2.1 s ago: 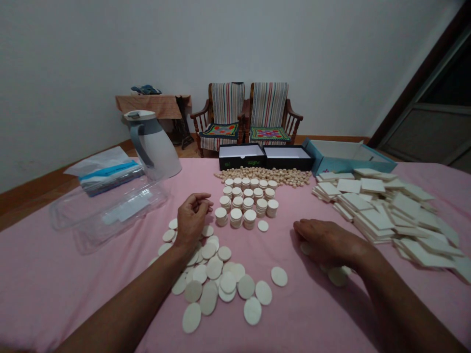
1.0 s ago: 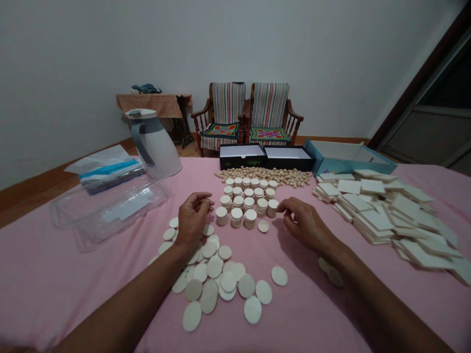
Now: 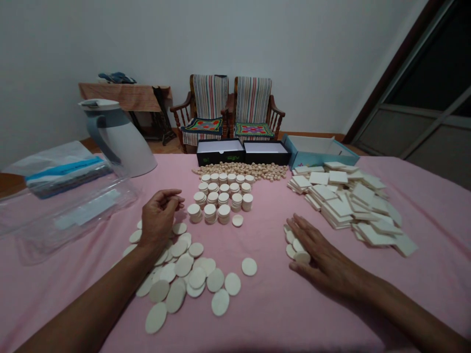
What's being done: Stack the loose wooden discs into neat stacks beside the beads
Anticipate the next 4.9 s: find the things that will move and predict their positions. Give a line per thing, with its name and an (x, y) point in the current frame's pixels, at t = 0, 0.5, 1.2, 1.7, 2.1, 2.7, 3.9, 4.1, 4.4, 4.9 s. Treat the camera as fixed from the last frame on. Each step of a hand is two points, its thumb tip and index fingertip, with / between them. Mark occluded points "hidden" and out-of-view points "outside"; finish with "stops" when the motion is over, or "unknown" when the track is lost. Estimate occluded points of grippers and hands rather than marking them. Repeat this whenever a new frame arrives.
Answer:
round wooden disc: hidden hidden (274, 210) (275, 205) (244, 219) (237, 220) (237, 218) (237, 218) hidden hidden
round wooden disc: hidden (268, 213) (263, 208) (263, 208) (263, 208) (263, 208) (264, 210) (256, 208) (238, 218) (237, 220)
right hand: (296, 265)/(290, 224) (271, 221)/(264, 206) (280, 215)/(275, 207) (278, 211)/(275, 206) (244, 225)/(242, 221) (240, 224)/(241, 220) (263, 213)/(263, 209) (258, 214)/(253, 206) (242, 224)/(236, 220) (241, 225)/(235, 220)

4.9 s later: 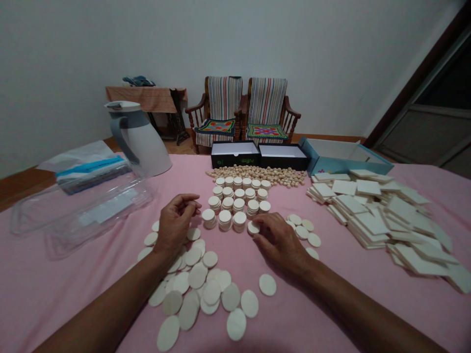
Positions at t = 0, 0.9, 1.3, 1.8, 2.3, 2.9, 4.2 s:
round wooden disc: (295, 220) (294, 218) (289, 221) (264, 222) (254, 226) stops
round wooden disc: (287, 227) (287, 227) (287, 227) hidden hidden hidden (269, 238)
right hand: (258, 235)/(252, 229) (293, 217)/(287, 214) (298, 228)/(283, 225) (267, 230)/(264, 221) (265, 233)/(259, 232) (273, 234)/(266, 236) (280, 240)/(267, 237)

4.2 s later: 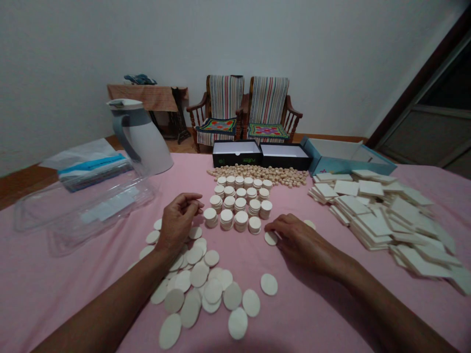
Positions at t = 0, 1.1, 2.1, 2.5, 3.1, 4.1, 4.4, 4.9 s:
round wooden disc: (271, 237) (254, 222) (254, 222) hidden hidden hidden hidden hidden
round wooden disc: hidden hidden hidden hidden (292, 220) (259, 219) stops
right hand: (281, 240)/(269, 237) (276, 222)/(270, 216) (265, 227)/(265, 220) (260, 227)/(259, 223) (295, 227)/(291, 223) (264, 227)/(256, 214) (271, 224)/(262, 215) (269, 227)/(265, 227)

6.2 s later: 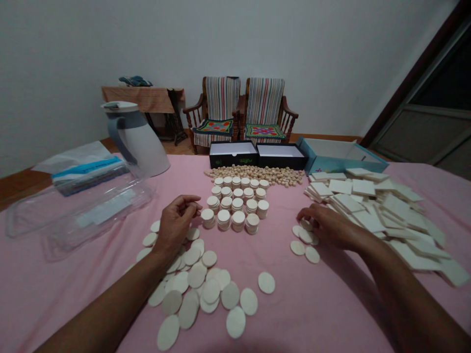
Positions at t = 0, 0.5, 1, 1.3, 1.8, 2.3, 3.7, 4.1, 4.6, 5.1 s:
round wooden disc: (305, 225) (282, 215) (266, 225) (266, 225) (266, 225) (266, 225) hidden hidden hidden hidden
round wooden disc: (306, 236) (306, 236) (306, 236) (306, 236) (300, 231) (292, 230) (269, 226) stops
right hand: (315, 227)/(299, 222) (286, 222)/(284, 218) (273, 230)/(269, 225) (298, 223)/(294, 218) (295, 223)/(291, 225) (298, 235)/(286, 230) (272, 233)/(269, 224) (276, 232)/(270, 227) (307, 230)/(298, 224) (297, 233)/(284, 224)

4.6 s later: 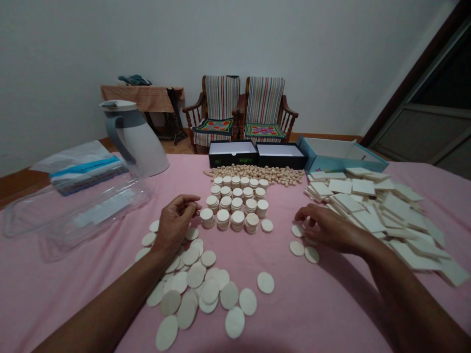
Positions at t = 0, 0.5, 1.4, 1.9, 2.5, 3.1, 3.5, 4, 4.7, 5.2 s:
round wooden disc: (297, 230) (289, 227) (268, 224) (267, 223) (267, 223) hidden hidden hidden hidden hidden
round wooden disc: (297, 248) (297, 248) (297, 248) (297, 248) (289, 239) (270, 222) (267, 222) (267, 222) hidden hidden
round wooden disc: hidden hidden hidden hidden hidden hidden hidden (307, 236) (268, 222) (268, 222)
right hand: (306, 230)/(298, 223) (297, 232)/(284, 224) (277, 231)/(268, 222) (287, 234)/(283, 228) (295, 244)/(286, 236) (280, 229)/(271, 221) (288, 221)/(280, 212) (313, 238)/(305, 234) (276, 227)/(268, 217) (317, 255)/(309, 255)

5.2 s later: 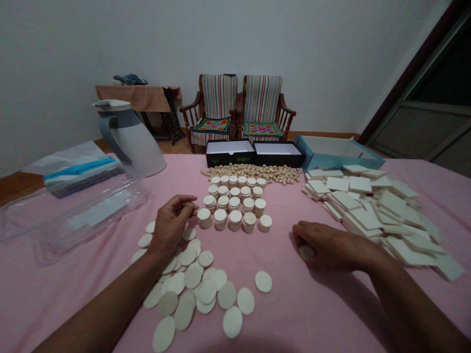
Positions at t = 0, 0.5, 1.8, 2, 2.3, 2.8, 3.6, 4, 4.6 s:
round wooden disc: (263, 281) (263, 281) (268, 221) (270, 217) (267, 218) (267, 218) hidden hidden hidden
round wooden disc: (246, 301) (246, 301) (246, 301) (246, 301) (246, 301) (246, 301) (269, 215) stops
round wooden disc: (306, 252) (270, 219) hidden hidden hidden hidden hidden hidden hidden
left hand: (197, 203)/(197, 199) (197, 203)/(198, 200) (197, 204)/(198, 199) (197, 204)/(198, 200) (196, 204)/(198, 200) (196, 204)/(197, 200) (196, 204)/(198, 200) (196, 204)/(197, 200) (187, 202)/(189, 196)
right hand: (314, 253)/(307, 253) (275, 225)/(270, 216) (274, 230)/(272, 223) (270, 224)/(273, 216) (270, 223)/(271, 215) (262, 317)/(243, 288) (274, 222)/(271, 214) (273, 216)/(275, 210) (277, 208)/(280, 216)

